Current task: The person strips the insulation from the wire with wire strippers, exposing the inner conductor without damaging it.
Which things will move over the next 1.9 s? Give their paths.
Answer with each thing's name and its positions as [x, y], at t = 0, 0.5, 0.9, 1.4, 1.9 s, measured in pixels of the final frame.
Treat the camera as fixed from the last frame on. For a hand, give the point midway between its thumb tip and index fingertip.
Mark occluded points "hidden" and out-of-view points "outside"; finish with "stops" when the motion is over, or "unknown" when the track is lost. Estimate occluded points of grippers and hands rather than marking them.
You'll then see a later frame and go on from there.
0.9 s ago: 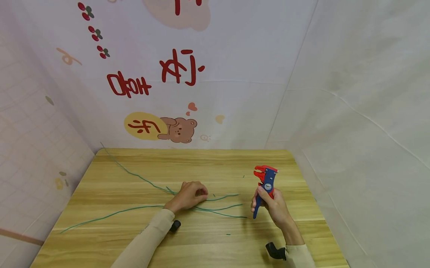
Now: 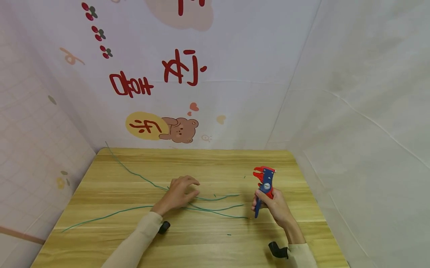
left hand: [198, 190] [185, 187] [175, 187] [165, 186] [161, 189]
right hand: [256, 195] [258, 194] [262, 195] [268, 196] [271, 199]

